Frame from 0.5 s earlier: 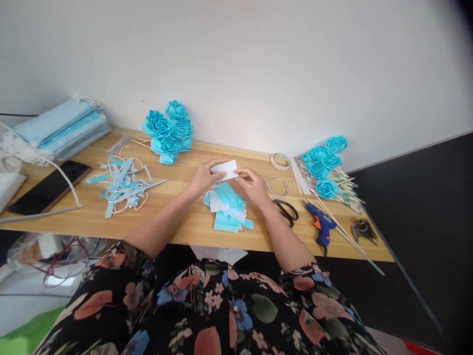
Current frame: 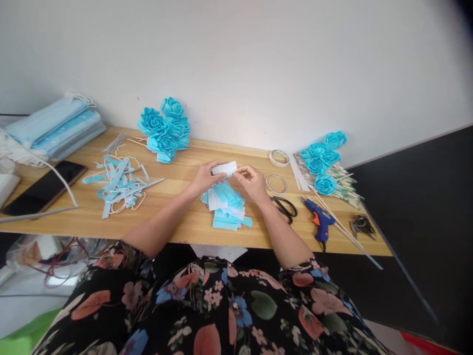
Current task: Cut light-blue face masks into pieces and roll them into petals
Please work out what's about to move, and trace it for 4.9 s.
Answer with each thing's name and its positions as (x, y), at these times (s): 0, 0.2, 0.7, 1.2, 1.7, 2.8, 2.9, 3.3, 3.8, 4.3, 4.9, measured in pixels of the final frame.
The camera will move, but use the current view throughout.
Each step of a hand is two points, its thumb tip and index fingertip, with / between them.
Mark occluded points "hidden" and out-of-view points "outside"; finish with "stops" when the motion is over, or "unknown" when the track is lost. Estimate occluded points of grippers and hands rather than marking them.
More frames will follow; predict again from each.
light-blue and white face mask piece: (225, 170) (226, 169) (226, 170) (232, 164) (229, 168) (222, 166) (222, 167) (225, 172) (227, 173) (218, 159) (220, 161)
left hand: (227, 174)/(227, 163) (229, 172)/(229, 162) (227, 175)/(229, 162) (228, 170)/(226, 158) (228, 168)/(224, 175) (224, 164)/(222, 170) (224, 165)/(222, 171) (229, 170)/(225, 177) (231, 171)/(225, 179) (217, 158)/(217, 162) (220, 161)/(222, 162)
right hand: (234, 173)/(235, 174) (234, 173)/(235, 174) (235, 172)/(234, 164) (234, 173)/(233, 172) (231, 176)/(233, 180) (260, 161)/(255, 169) (275, 162)/(268, 168) (260, 178)/(255, 175) (225, 163)/(225, 167) (237, 166)/(235, 147) (225, 172)/(219, 175)

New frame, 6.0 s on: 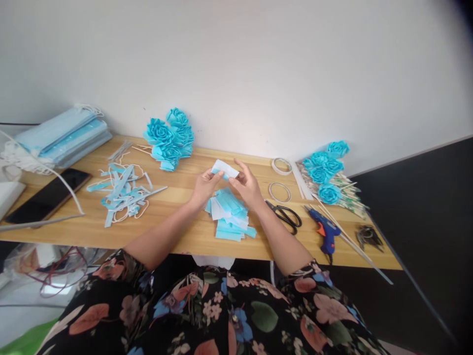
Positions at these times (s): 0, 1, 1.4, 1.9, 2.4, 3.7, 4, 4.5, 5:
left hand: (226, 172)/(227, 170) (224, 171)/(225, 176) (224, 171)/(226, 175) (224, 170)/(224, 171) (215, 168)/(217, 168) (225, 174)/(224, 171) (227, 175)/(227, 172) (229, 176)/(228, 173) (228, 176)/(225, 169)
right hand: (230, 177)/(234, 160) (231, 177)/(234, 162) (232, 177)/(234, 162) (231, 178)/(231, 164) (239, 176)/(234, 163) (229, 180)/(224, 180) (230, 178)/(230, 178) (232, 176)/(233, 172) (231, 178)/(229, 168)

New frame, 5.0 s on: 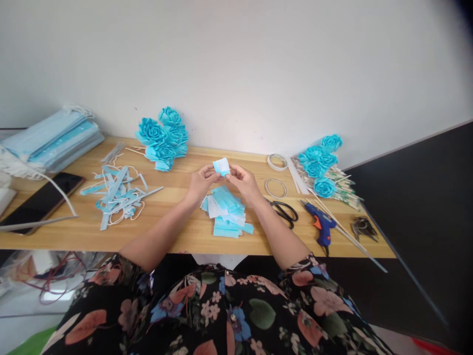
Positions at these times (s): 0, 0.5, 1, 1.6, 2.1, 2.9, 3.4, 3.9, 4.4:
left hand: (224, 174)/(220, 167) (222, 173)/(220, 163) (224, 173)/(222, 177) (216, 166)/(213, 168) (220, 170)/(215, 170) (223, 173)/(219, 172) (220, 168)/(222, 174) (221, 172)/(222, 177) (223, 173)/(223, 177)
right hand: (226, 175)/(224, 165) (225, 178)/(223, 173) (224, 178)/(222, 172) (233, 168)/(234, 165) (222, 179)/(224, 169) (227, 174)/(230, 169) (228, 174)/(227, 173) (227, 176)/(225, 174) (229, 172)/(231, 172)

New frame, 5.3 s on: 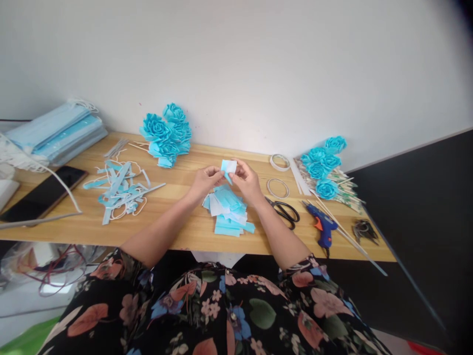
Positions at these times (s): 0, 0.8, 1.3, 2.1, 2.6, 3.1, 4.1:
light-blue and white face mask piece: (228, 169) (228, 174) (227, 174) (223, 178) (221, 178) (223, 177) (231, 172)
right hand: (229, 175)/(230, 159) (232, 171)/(232, 170) (230, 173)/(229, 166) (232, 177)/(227, 176) (231, 178)/(225, 178) (228, 174)/(226, 181) (231, 172)/(235, 179)

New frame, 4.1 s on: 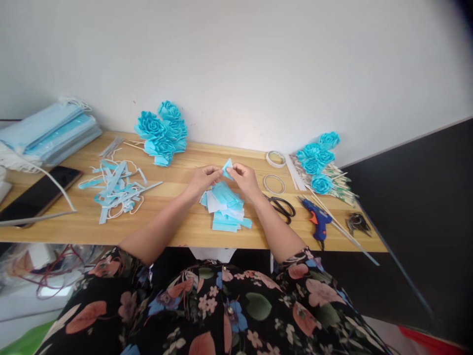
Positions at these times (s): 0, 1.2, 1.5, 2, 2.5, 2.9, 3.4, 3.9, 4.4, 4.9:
left hand: (225, 170)/(222, 175) (220, 166)/(218, 173) (221, 167)/(218, 173) (222, 168)/(220, 174) (223, 169)/(220, 175) (222, 169)/(219, 176) (217, 161)/(219, 173) (222, 167)/(219, 173) (223, 166)/(219, 173) (227, 171)/(222, 177)
right hand: (227, 168)/(232, 176) (226, 171)/(225, 170) (225, 171)/(226, 171) (227, 170)/(229, 173) (226, 171)/(229, 173) (230, 165)/(228, 158) (228, 166)/(230, 172) stops

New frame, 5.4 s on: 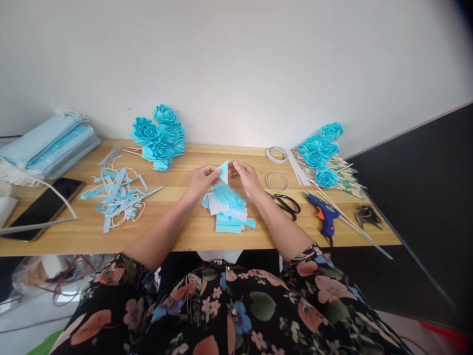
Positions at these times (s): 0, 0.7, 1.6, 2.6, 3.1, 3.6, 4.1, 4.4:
right hand: (234, 161)/(229, 168) (227, 168)/(231, 175) stops

